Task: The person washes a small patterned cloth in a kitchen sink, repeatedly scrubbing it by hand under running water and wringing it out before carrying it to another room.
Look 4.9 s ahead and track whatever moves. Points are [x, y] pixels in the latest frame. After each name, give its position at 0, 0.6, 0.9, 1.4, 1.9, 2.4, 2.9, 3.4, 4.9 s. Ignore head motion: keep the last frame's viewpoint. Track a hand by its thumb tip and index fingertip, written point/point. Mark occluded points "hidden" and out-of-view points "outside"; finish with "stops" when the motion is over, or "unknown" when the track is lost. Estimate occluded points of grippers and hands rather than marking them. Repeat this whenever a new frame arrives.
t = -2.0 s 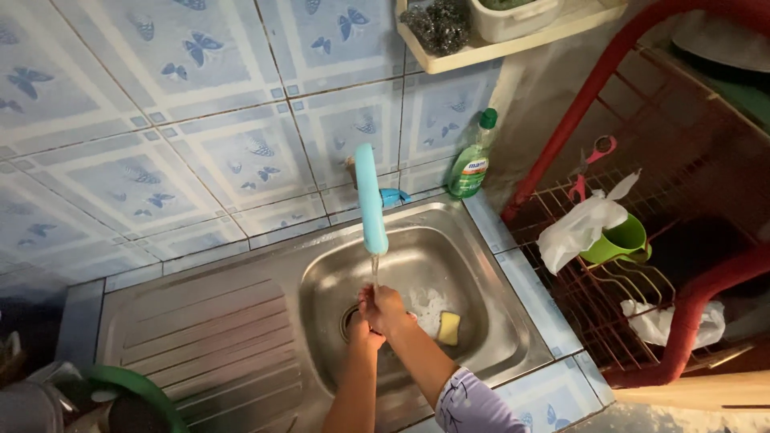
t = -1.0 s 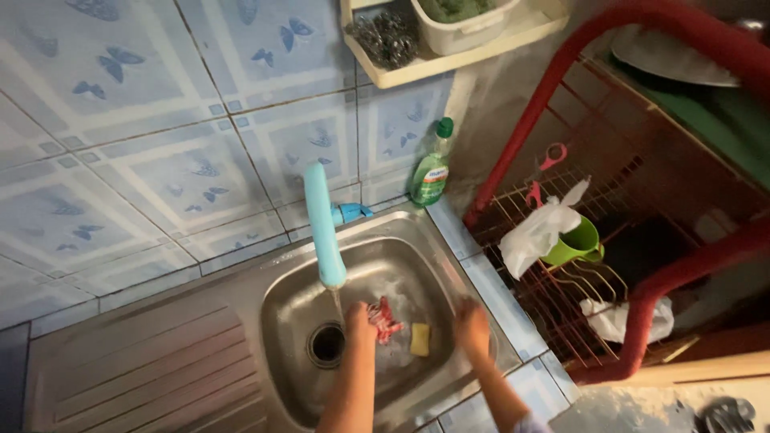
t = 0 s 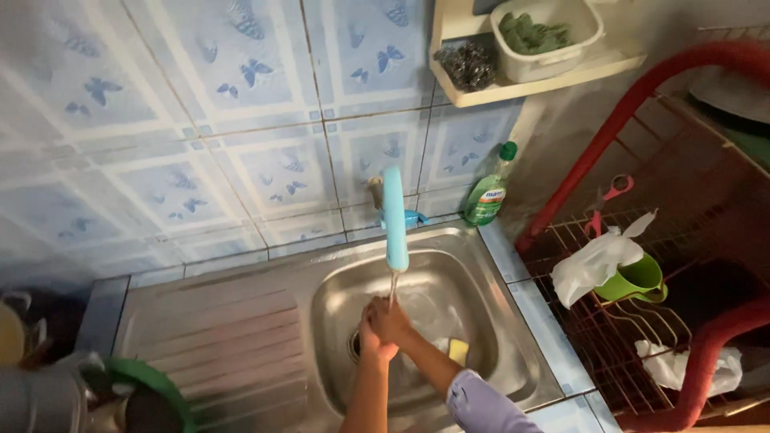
red and white checked cloth: [372, 322] [377, 337] [385, 339] [399, 312] [405, 323] [384, 341] [383, 314] [383, 338] [378, 315]
left hand: [369, 308]/[383, 304] [364, 319]/[381, 315] [369, 306]/[392, 311] [413, 308]/[408, 294] [399, 309]/[403, 308] [372, 318]/[391, 316] [374, 302]/[383, 300] [364, 314]/[380, 313] [398, 308]/[395, 309]
right hand: [368, 314]/[372, 308] [374, 319]/[378, 321] [367, 315]/[371, 313] [382, 287]/[389, 291] [421, 217]/[411, 224] [372, 323]/[373, 318] [375, 318]/[376, 308] [373, 316]/[376, 318] [371, 314]/[377, 311]

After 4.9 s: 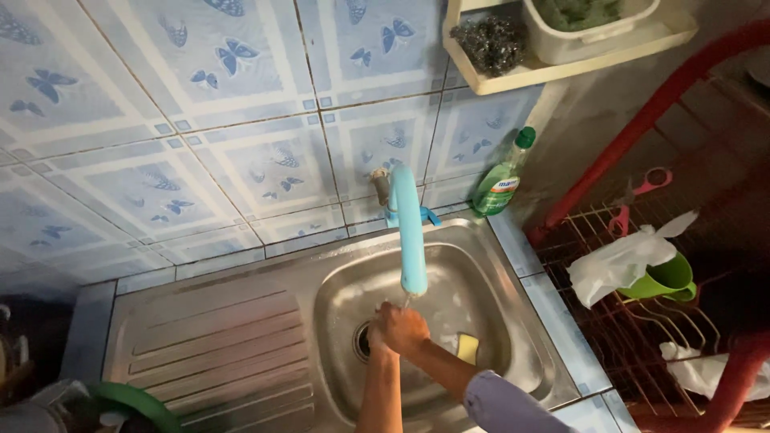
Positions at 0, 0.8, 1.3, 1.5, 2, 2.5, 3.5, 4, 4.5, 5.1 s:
red and white checked cloth: [385, 318] [383, 297] [390, 329] [393, 343] [413, 320] [414, 351] [446, 316] [455, 309] [424, 348] [450, 334]
light blue curved faucet spout: [409, 227] [409, 227] [409, 227] [409, 227] [409, 227] [409, 227] [458, 224] [458, 240] stops
left hand: [406, 308]/[402, 308] [373, 302]/[386, 298] [376, 307]/[390, 306] [377, 318]/[393, 321] [403, 293]/[411, 299] [383, 292]/[388, 298] [431, 261]/[437, 261] [440, 276]/[445, 273] [409, 298]/[407, 291] [452, 285]/[456, 279]
right hand: [378, 319]/[384, 314] [380, 325]/[381, 312] [378, 318]/[383, 318] [382, 321]/[389, 319] [415, 323]/[415, 320] [384, 311]/[399, 316] [446, 298]/[476, 280] [457, 314]/[458, 286] [431, 308]/[438, 298] [470, 311]/[469, 297]

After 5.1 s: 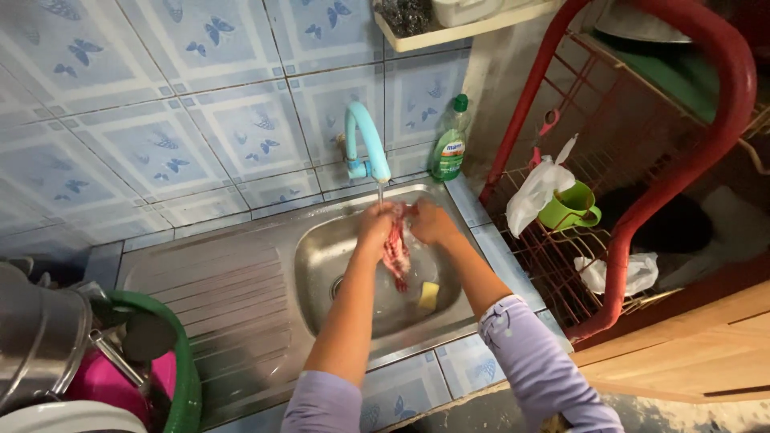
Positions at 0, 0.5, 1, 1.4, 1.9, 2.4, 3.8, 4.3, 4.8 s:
red and white checked cloth: [396, 249] [383, 265] [386, 266] [380, 265] [391, 239] [380, 273] [380, 248] [371, 244] [388, 264]
left hand: [396, 210]/[399, 206] [375, 224]/[377, 220] [381, 221]/[391, 213] [357, 214]/[365, 212] [356, 227]/[355, 213] [384, 230]/[372, 214] [369, 223]/[365, 210] [358, 222]/[360, 210] [379, 222]/[385, 219]
right hand: [409, 228]/[410, 220] [413, 217]/[414, 211] [390, 236]/[384, 224] [403, 248]/[408, 240] [432, 203]/[430, 192] [376, 224]/[384, 220] [395, 212]/[385, 206] [422, 198]/[414, 191] [380, 210]/[377, 212]

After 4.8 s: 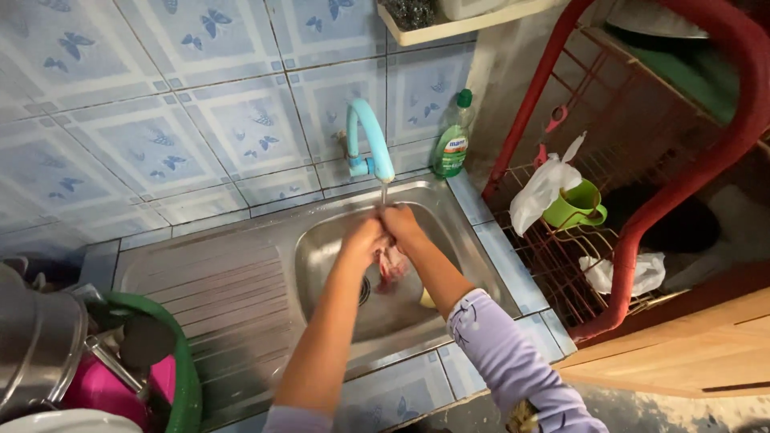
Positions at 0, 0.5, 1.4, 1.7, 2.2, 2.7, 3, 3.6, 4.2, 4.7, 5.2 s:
red and white checked cloth: [390, 262] [402, 245] [382, 231] [382, 246] [403, 251] [386, 269] [393, 258] [384, 269] [387, 282] [358, 241] [376, 255]
left hand: [380, 219]/[386, 216] [400, 206]/[404, 200] [341, 208]/[340, 203] [365, 209]/[369, 203] [376, 232]/[388, 228] [367, 249]/[376, 247] [369, 237]/[377, 237] [363, 266]/[372, 256] [394, 246]/[393, 253] [339, 245]/[353, 250] [361, 257]/[378, 250]
right hand: [381, 208]/[377, 210] [407, 216]/[414, 195] [439, 202]/[421, 184] [382, 219]/[383, 211] [394, 243]/[409, 252] [388, 265]/[389, 264] [397, 247]/[390, 256] [382, 252]/[379, 250] [386, 284]/[389, 280] [359, 236]/[362, 236] [389, 245]/[377, 246]

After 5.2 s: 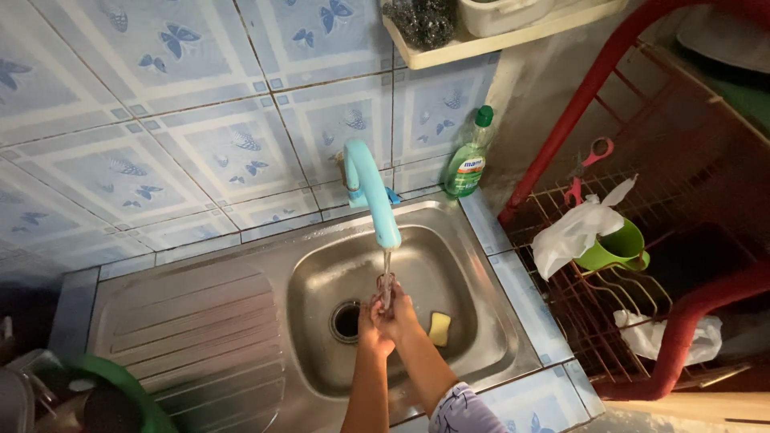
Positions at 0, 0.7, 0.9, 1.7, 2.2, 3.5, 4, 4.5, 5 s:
red and white checked cloth: [384, 296] [400, 312] [404, 321] [370, 284] [392, 291] [377, 338] [335, 327] [357, 352] [383, 366]
left hand: [367, 299]/[386, 292] [396, 306]/[392, 279] [406, 287]/[411, 274] [358, 252]/[369, 260] [376, 290]/[390, 277] [376, 308]/[373, 308] [319, 310]/[313, 311] [340, 333]/[340, 331] [367, 343]/[362, 339]
right hand: [398, 283]/[385, 285] [405, 306]/[398, 303] [402, 314]/[399, 312] [369, 274]/[372, 276] [401, 275]/[392, 276] [379, 344]/[385, 343] [379, 282]/[383, 285] [393, 282]/[389, 281] [420, 212]/[404, 213]

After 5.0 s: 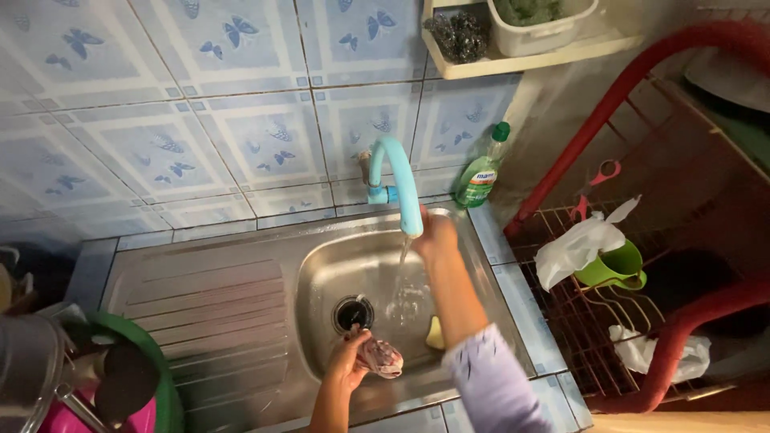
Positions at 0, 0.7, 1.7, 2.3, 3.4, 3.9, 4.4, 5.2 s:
red and white checked cloth: [380, 356] [372, 374] [367, 365] [372, 368] [371, 353] [362, 366] [356, 368] [364, 378]
yellow sponge: [436, 333] [448, 326] [393, 285] [386, 283] hidden [434, 213] [431, 209] [432, 254]
left hand: [367, 332]/[362, 328] [353, 352]/[353, 351] [352, 345]/[354, 345] [354, 344]/[354, 344] [355, 331]/[353, 330] [345, 342]/[346, 341] [339, 344]/[337, 344] [351, 346]/[353, 346]
right hand: [429, 213]/[414, 212] [436, 313]/[436, 315] [386, 289]/[384, 285] [382, 287]/[384, 277] [402, 226]/[399, 220] [411, 220]/[406, 216] [403, 213]/[396, 209] [417, 259]/[410, 248]

